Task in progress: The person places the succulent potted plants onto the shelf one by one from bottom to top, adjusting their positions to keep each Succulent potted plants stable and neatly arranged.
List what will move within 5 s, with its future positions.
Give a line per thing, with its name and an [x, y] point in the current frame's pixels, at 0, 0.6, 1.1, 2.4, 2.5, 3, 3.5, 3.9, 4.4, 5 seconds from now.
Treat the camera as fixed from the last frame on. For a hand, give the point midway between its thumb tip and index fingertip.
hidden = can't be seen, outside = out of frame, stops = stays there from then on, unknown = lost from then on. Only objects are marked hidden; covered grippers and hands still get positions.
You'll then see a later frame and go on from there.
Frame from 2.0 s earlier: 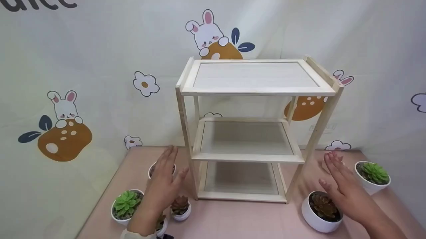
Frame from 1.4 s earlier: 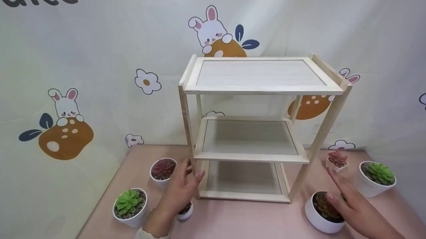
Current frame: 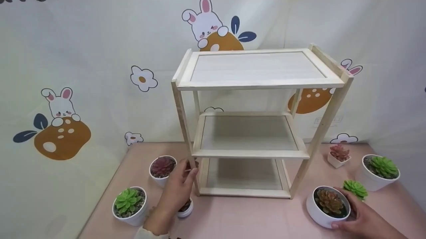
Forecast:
brown succulent in a round white pot: [328, 206] [326, 207] [321, 208] [273, 203] [269, 203] [254, 197] [237, 195] [229, 194] [224, 193] [222, 191]
right hand: [329, 206] [328, 206] [322, 208] [276, 203] [272, 203] [256, 198] [240, 196] [230, 195] [225, 194] [224, 191]

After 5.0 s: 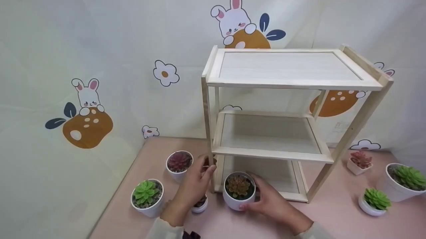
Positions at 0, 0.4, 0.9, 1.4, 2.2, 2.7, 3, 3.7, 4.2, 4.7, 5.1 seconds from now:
brown succulent in a round white pot: [239, 190] [238, 189] [238, 185] [237, 180] [236, 172] stops
right hand: [241, 190] [240, 190] [241, 188] [242, 183] [244, 180] [244, 182] [244, 182] [253, 187] [273, 189] [309, 189] [334, 189]

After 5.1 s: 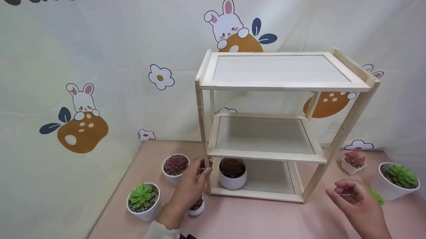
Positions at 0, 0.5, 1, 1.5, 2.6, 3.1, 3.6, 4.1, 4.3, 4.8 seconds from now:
right hand: [328, 189] [352, 189] [371, 188] [371, 192] [364, 201] stops

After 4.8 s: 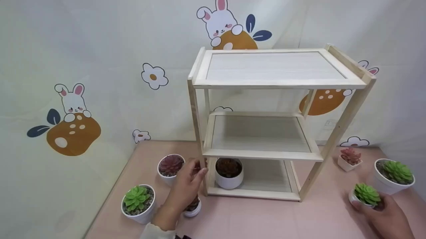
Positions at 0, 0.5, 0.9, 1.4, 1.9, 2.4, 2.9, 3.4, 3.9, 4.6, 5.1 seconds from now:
small green succulent in a small white pot: [365, 197] [364, 195] [363, 195] [358, 193] [350, 193] [340, 192] [331, 192] [325, 193] [313, 194] [299, 194] [285, 192]
right hand: [360, 197] [360, 195] [359, 194] [355, 194] [345, 196] [334, 195] [325, 195] [319, 196] [308, 196] [294, 198] [280, 197]

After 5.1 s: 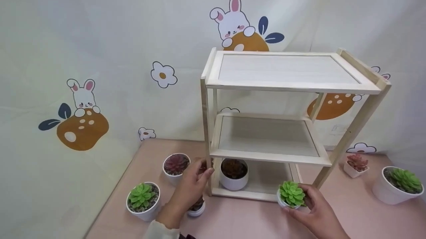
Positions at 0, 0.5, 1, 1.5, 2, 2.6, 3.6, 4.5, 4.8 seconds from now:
small green succulent in a small white pot: [291, 196] [281, 195] [271, 196] [268, 194] [267, 193] [265, 190] [263, 183] stops
right hand: [286, 200] [277, 199] [268, 200] [264, 199] [264, 198] [264, 196] [268, 193] stops

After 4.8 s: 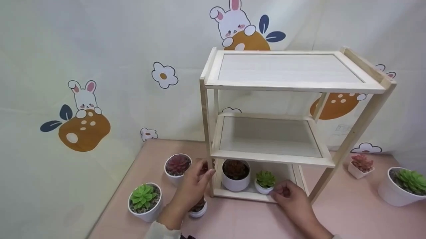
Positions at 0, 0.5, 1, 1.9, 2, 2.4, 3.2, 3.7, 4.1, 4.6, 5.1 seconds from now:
right hand: [271, 194] [269, 195] [275, 193] [315, 179] [324, 176] [346, 168] [403, 163] [425, 172] [424, 180] [412, 186] [403, 185]

